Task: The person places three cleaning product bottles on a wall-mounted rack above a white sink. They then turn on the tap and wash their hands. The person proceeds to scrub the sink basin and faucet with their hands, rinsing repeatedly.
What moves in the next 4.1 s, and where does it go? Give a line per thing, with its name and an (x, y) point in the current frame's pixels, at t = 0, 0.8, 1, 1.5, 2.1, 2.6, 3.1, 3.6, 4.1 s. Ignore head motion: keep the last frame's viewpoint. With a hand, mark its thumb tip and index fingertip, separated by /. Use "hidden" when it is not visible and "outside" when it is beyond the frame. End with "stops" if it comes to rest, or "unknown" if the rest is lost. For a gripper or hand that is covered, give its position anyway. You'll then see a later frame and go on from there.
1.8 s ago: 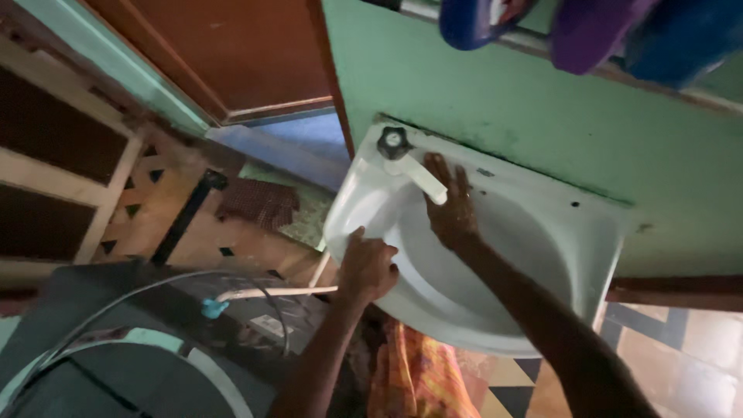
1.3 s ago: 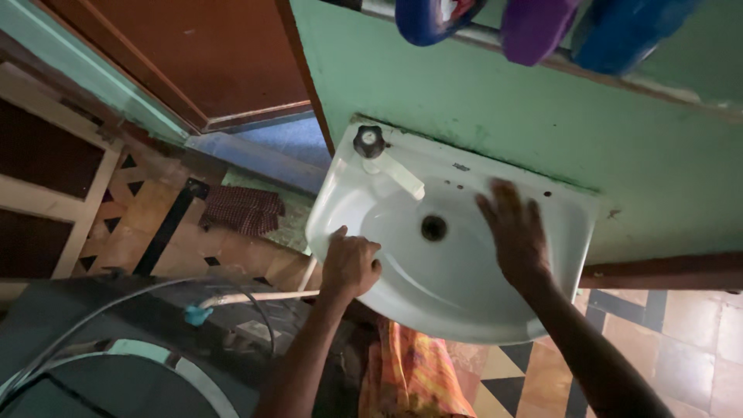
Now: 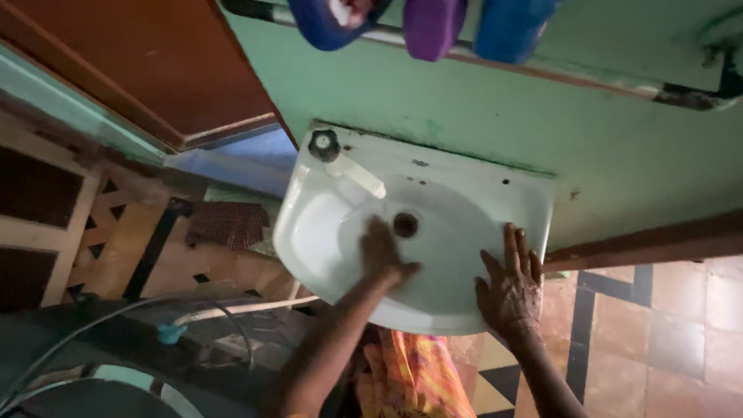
left hand: (419, 265)/(388, 222) (484, 292)/(475, 254) (429, 280)/(420, 241) (478, 302)/(463, 291) (386, 291)/(386, 285) (350, 290)/(362, 272) (490, 316)/(480, 296) (424, 256)/(399, 211) (380, 250)/(373, 206)

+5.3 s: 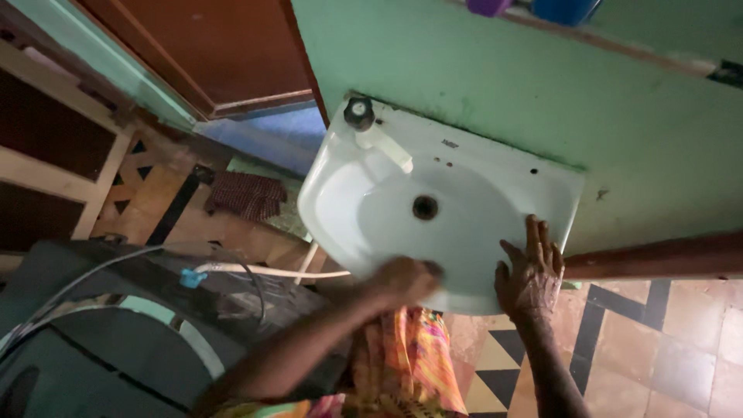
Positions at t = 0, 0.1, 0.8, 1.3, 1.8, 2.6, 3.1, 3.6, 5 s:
left hand: (435, 289)/(421, 287) (377, 251)/(371, 251) (342, 234)/(340, 199) (336, 222)/(338, 206) (335, 221)/(340, 200) (334, 222)/(340, 184) (335, 219)/(339, 176) stops
right hand: (503, 265)/(505, 242) (504, 264)/(505, 241) (473, 254)/(474, 246) (367, 232)/(372, 229) (404, 232)/(424, 198) (381, 224)/(397, 189) (433, 247)/(434, 212) (386, 272)/(382, 241) (351, 263)/(350, 229)

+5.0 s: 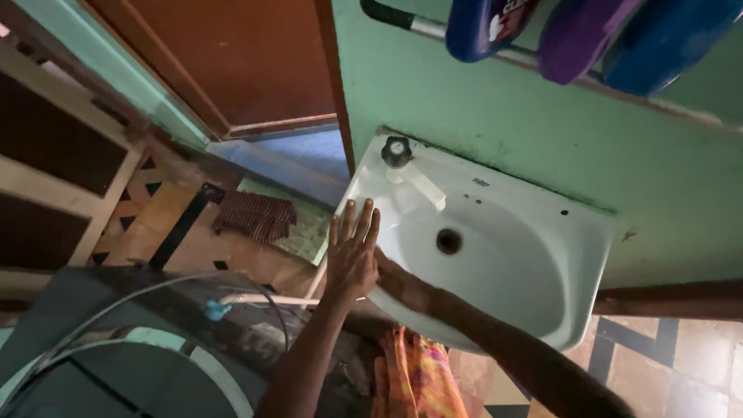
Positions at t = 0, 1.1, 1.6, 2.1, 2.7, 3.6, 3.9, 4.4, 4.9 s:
right hand: (374, 293)/(374, 257) (465, 305)/(474, 271) (378, 284)/(376, 246) (532, 274)/(504, 236) (537, 291)/(546, 240) (500, 248)/(483, 217) (426, 290)/(430, 250) (433, 260)/(429, 223) (400, 269)/(394, 234)

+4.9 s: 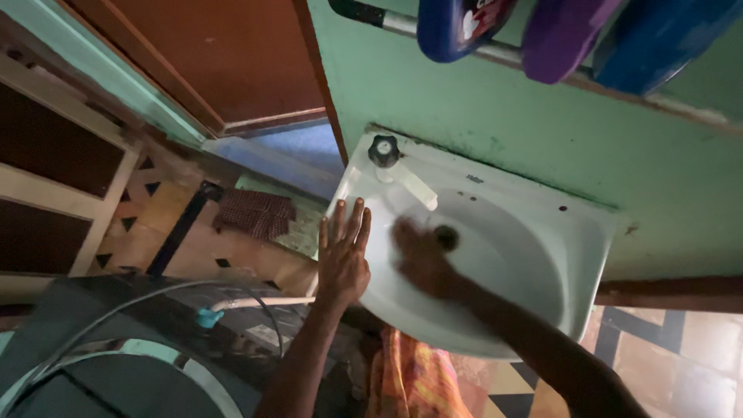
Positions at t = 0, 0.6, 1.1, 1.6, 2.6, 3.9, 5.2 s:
left hand: (357, 255)/(365, 209) (357, 256)/(363, 210) (355, 256)/(364, 209) (357, 255)/(364, 211) (477, 322)/(467, 275) (478, 317)/(468, 267) (373, 268)/(371, 266)
right hand: (397, 268)/(390, 233) (421, 263)/(411, 227) (411, 269)/(399, 238) (415, 263)/(405, 233) (477, 252)/(474, 243) (468, 261)/(466, 254) (477, 255)/(480, 238)

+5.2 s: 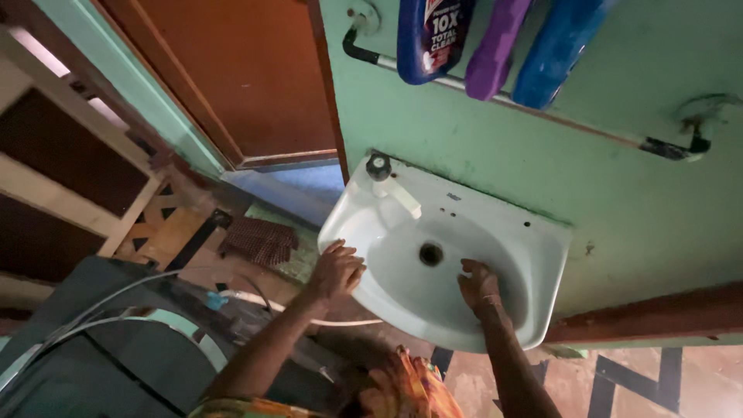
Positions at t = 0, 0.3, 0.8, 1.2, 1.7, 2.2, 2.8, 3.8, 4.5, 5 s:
left hand: (364, 270)/(363, 270) (424, 334)/(430, 324) (435, 303)/(415, 266) (431, 312)/(423, 272) (477, 361)/(462, 322) (406, 304)/(400, 299) (419, 316)/(405, 323) (418, 316)/(409, 319) stops
right hand: (461, 275)/(464, 260) (462, 273)/(461, 262) (478, 263)/(470, 253) (480, 262)/(472, 252) (480, 261)/(472, 251) (467, 264)/(463, 258) (407, 231)/(413, 241) (403, 271)/(403, 276) (390, 239)/(386, 246) (409, 240)/(406, 249)

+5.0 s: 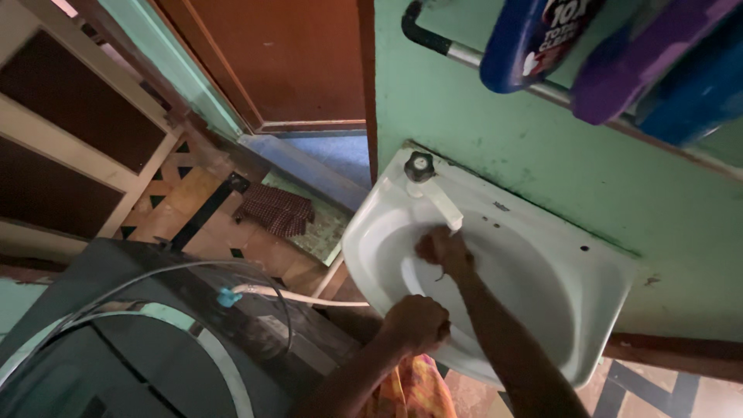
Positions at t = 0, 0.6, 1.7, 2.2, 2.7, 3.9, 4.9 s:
left hand: (444, 329)/(435, 328) (440, 326)/(433, 325) (438, 322)/(433, 321) (438, 321)/(431, 320) (433, 315)/(430, 311) (426, 258)/(435, 253) (431, 234)/(444, 228)
right hand: (431, 233)/(427, 242) (406, 246)/(403, 258) (484, 311)/(489, 312) (477, 309)/(483, 308) (419, 245)/(411, 248) (451, 247)/(437, 239) (445, 236)/(438, 231)

